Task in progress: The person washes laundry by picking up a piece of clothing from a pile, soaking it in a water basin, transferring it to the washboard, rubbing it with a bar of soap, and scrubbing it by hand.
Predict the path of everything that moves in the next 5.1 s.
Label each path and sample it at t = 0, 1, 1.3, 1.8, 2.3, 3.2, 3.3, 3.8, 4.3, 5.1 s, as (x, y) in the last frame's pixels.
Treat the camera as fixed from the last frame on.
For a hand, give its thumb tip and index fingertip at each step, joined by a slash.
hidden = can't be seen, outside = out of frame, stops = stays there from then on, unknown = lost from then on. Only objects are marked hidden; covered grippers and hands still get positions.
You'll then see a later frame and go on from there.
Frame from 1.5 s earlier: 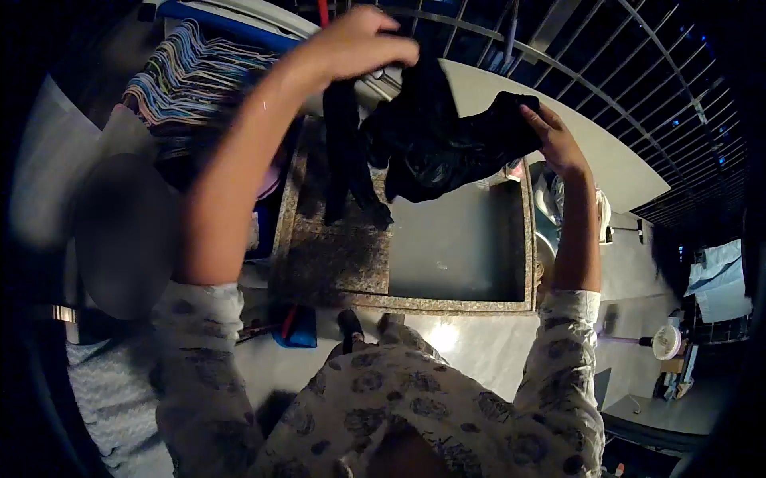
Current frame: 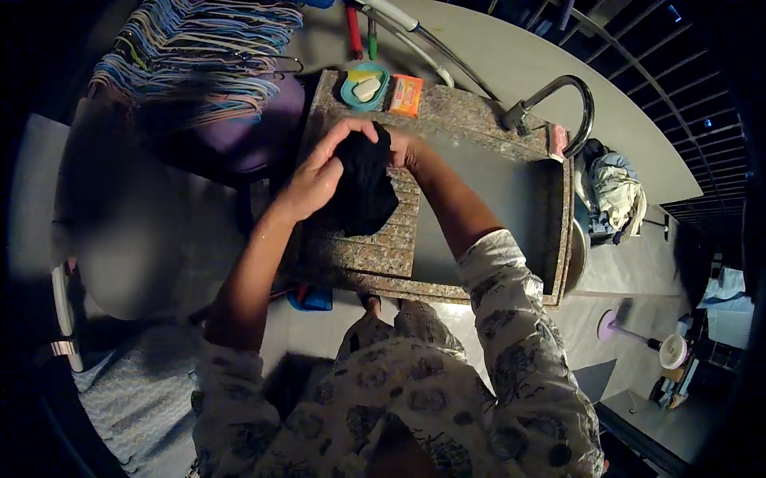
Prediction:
black garment: (363, 182) (342, 169) (366, 229) (370, 212) (372, 207) (371, 204) (372, 207) (376, 202) (375, 218) (364, 227)
small white soap bar: (366, 87) (366, 87) (366, 87) (366, 87) (360, 88) (357, 89) (356, 87) (438, 164) hidden hidden
left hand: (346, 159)/(371, 132) (312, 197)/(312, 191) (337, 263)/(333, 239) (361, 270)/(340, 241) (380, 245)/(368, 214) (375, 242)/(368, 220) (373, 242)/(367, 223) (362, 237)/(358, 217) (367, 271)/(361, 259) (364, 267)/(357, 263)
right hand: (355, 125)/(346, 139) (414, 102)/(400, 94) (384, 189)/(386, 193) (390, 143)/(402, 135) (359, 84)/(360, 77) (355, 89)/(350, 80) (357, 90)/(350, 79) (431, 166)/(430, 156) (458, 225)/(459, 213) (368, 169)/(365, 153)

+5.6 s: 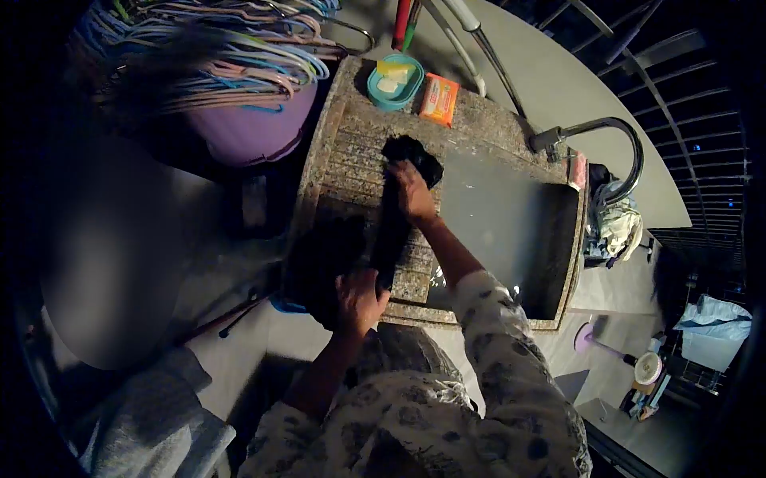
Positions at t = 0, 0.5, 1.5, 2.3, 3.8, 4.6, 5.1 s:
black garment: (383, 245) (389, 219) (390, 238) (393, 236) (388, 210) (392, 233) (391, 233)
left hand: (382, 289)/(373, 274) (399, 259)/(383, 246) (389, 278)/(380, 272) (393, 285)/(381, 277) (392, 279)/(382, 270) stops
right hand: (399, 181)/(391, 167) (398, 224)/(381, 199) (367, 164)/(364, 140) (410, 200)/(399, 187) (384, 241)/(365, 234) (385, 152)/(377, 138) (417, 146)/(412, 136)

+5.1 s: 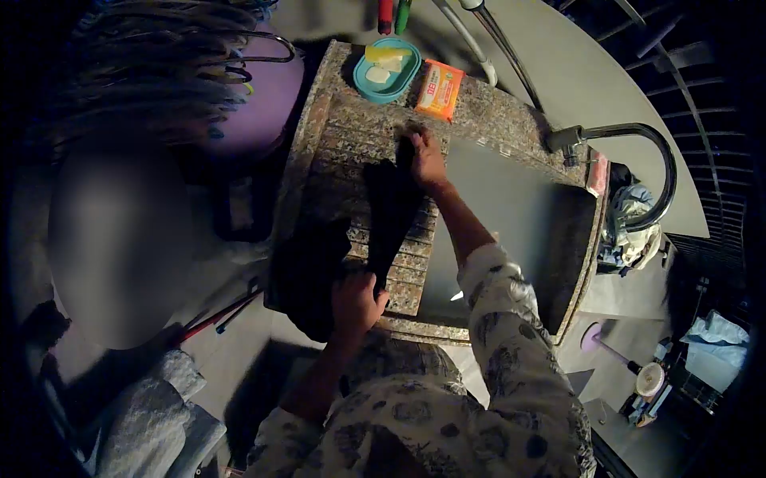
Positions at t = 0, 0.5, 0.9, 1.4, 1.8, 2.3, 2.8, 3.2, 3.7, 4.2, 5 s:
black garment: (381, 243) (391, 245) (382, 253) (361, 256) (369, 253) (373, 251) (375, 247) (376, 238) (375, 244) (376, 242) (381, 220)
left hand: (382, 291)/(371, 282) (380, 280)/(382, 269) (373, 301)/(369, 272) (369, 296)/(358, 285) (368, 293)/(359, 285) (367, 294)/(359, 285) (369, 296)/(360, 287) (383, 288)/(367, 268) (370, 302)/(361, 295) (375, 300)/(365, 290) (372, 298)/(364, 289)
right hand: (414, 143)/(409, 132) (405, 211)/(381, 222) (401, 166)/(417, 158) (361, 223)/(349, 207) (375, 211)/(358, 199) (371, 163)/(360, 147) (417, 140)/(409, 129) (391, 239)/(380, 223) (425, 142)/(418, 137) (370, 150)/(367, 131) (357, 232)/(339, 216)

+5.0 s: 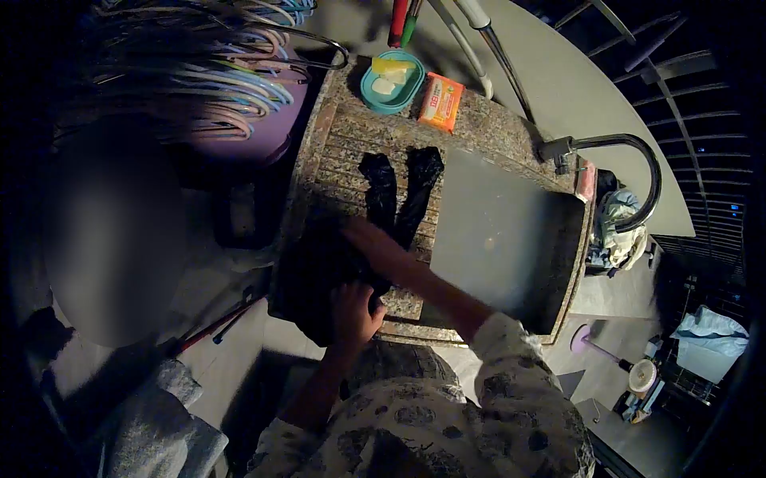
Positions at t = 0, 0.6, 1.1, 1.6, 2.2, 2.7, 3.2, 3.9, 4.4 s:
black garment: (385, 227) (385, 239) (385, 238) (418, 188) (391, 259) (383, 263) (389, 258) (400, 226) (385, 247)
left hand: (378, 304)/(370, 294) (389, 290)/(379, 274) (386, 271)/(378, 267) (432, 239)/(414, 204) (367, 312)/(363, 300) (376, 309)/(363, 297) (374, 308)/(364, 297) (371, 307)/(364, 293) (357, 293)/(349, 274)
right hand: (362, 239)/(344, 224) (413, 173)/(405, 162) (456, 151)/(454, 139) (485, 235)/(488, 227) (449, 235)/(452, 221) (404, 172)/(406, 162) (411, 169)/(406, 173) (359, 247)/(359, 247) (426, 196)/(421, 191)

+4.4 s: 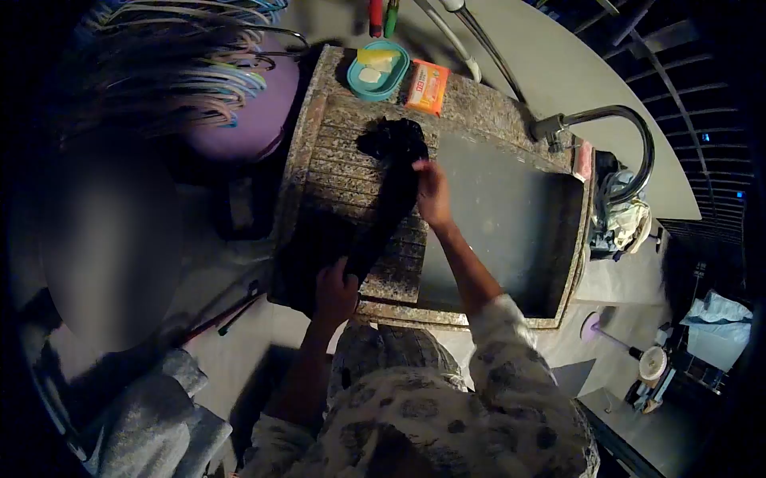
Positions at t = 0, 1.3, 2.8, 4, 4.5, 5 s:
black garment: (378, 229) (384, 247) (374, 244) (381, 246) (382, 238) (372, 217)
left hand: (353, 277)/(345, 258) (377, 294)/(367, 281) (376, 285)/(364, 276) (333, 284)/(308, 261) (340, 210)/(323, 186) (307, 194)/(292, 178)
right hand: (416, 178)/(411, 173) (381, 179)/(381, 160) (378, 231)/(372, 218) (414, 182)/(407, 174) (401, 246)/(401, 230) (416, 228)/(417, 210)

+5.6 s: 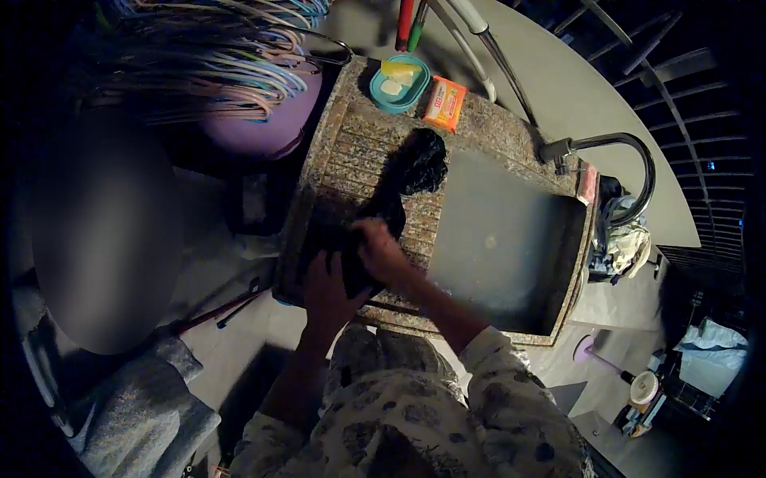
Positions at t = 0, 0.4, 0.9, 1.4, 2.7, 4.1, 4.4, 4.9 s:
black garment: (383, 209) (378, 230) (377, 228) (377, 222) (380, 225) (373, 203) (377, 206) (390, 202)
left hand: (361, 282)/(336, 257) (358, 293)/(341, 275) (358, 294)/(340, 273) (358, 292)/(339, 273) (352, 294)/(333, 257) (364, 281)/(353, 266) stops
right hand: (362, 243)/(355, 228) (384, 171)/(385, 166) (385, 158)/(382, 160) (374, 151)/(370, 157) (370, 179)/(390, 176) (397, 208)/(396, 187) (413, 189)/(408, 169) (447, 214)/(444, 194)

